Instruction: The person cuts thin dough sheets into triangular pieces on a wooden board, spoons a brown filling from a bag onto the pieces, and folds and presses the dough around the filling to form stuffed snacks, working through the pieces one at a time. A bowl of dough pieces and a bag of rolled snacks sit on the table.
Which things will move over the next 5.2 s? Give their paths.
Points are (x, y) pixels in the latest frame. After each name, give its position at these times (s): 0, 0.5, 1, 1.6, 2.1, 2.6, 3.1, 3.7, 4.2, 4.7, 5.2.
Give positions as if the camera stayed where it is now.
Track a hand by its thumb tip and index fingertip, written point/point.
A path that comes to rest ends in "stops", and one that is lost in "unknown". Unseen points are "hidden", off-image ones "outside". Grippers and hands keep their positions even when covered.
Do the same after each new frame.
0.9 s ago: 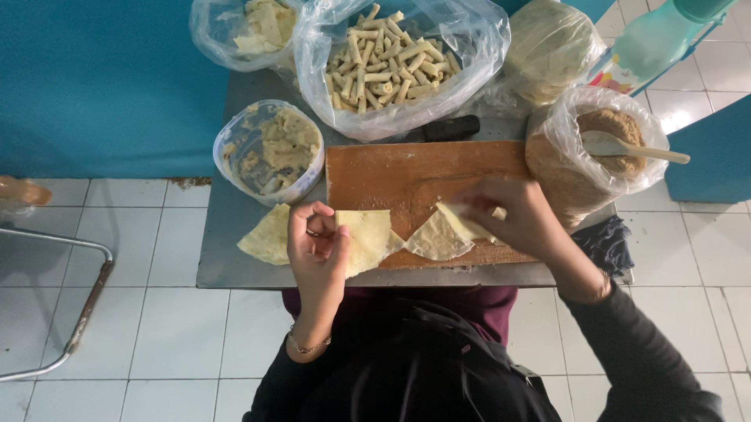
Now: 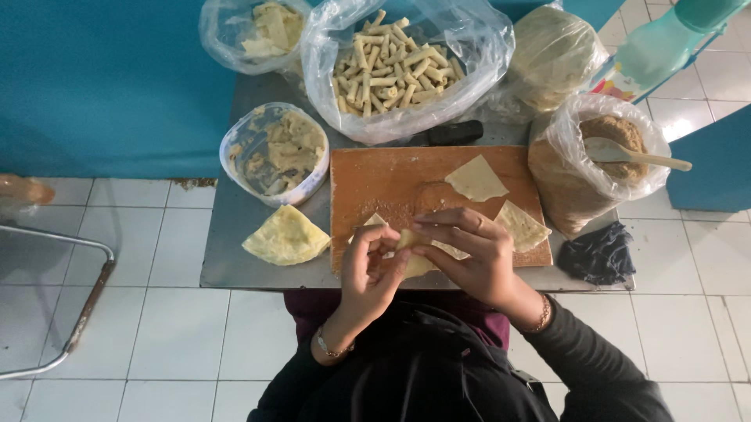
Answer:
small stack of yellow dough sheets: (412, 256) (416, 269) (356, 244) (297, 240) stops
triangular dough piece: hidden hidden (425, 323) (399, 190) (398, 180) stops
left hand: (407, 255)/(397, 234) (406, 258)/(394, 230) (340, 229)/(331, 212) (283, 221)/(284, 207) (199, 138)/(204, 129) (281, 175)/(233, 115) (297, 193)/(244, 119) (298, 192)/(243, 117) (295, 180)/(241, 110) (259, 153)/(219, 129) (387, 268)/(380, 239)
right hand: (418, 249)/(419, 226) (424, 255)/(425, 254) (436, 282)/(439, 286) (412, 169)/(414, 163) (399, 177)/(385, 155) (369, 188)/(346, 170) (323, 205)/(303, 183) (316, 206)/(289, 174) (348, 178)/(331, 158) (416, 219)/(405, 196) (411, 248)/(393, 234)

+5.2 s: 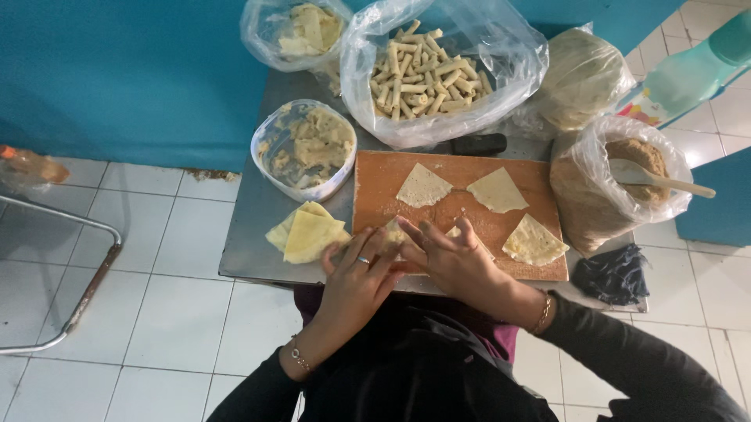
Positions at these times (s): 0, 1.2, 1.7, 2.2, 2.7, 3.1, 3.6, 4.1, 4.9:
left hand: (400, 272)/(396, 243) (404, 280)/(404, 250) (446, 292)/(449, 261) (461, 292)/(461, 261) (503, 292)/(511, 262) (526, 297)/(524, 254) (513, 259)/(499, 237) (496, 232)/(498, 198) (498, 234)/(501, 199)
right hand: (424, 255)/(408, 239) (428, 237)/(409, 218) (498, 258)/(480, 227) (486, 253)/(464, 224) (556, 266)/(552, 230) (549, 256)/(540, 220) (522, 203)/(520, 160) (519, 199)/(521, 157) (520, 195)/(502, 165)

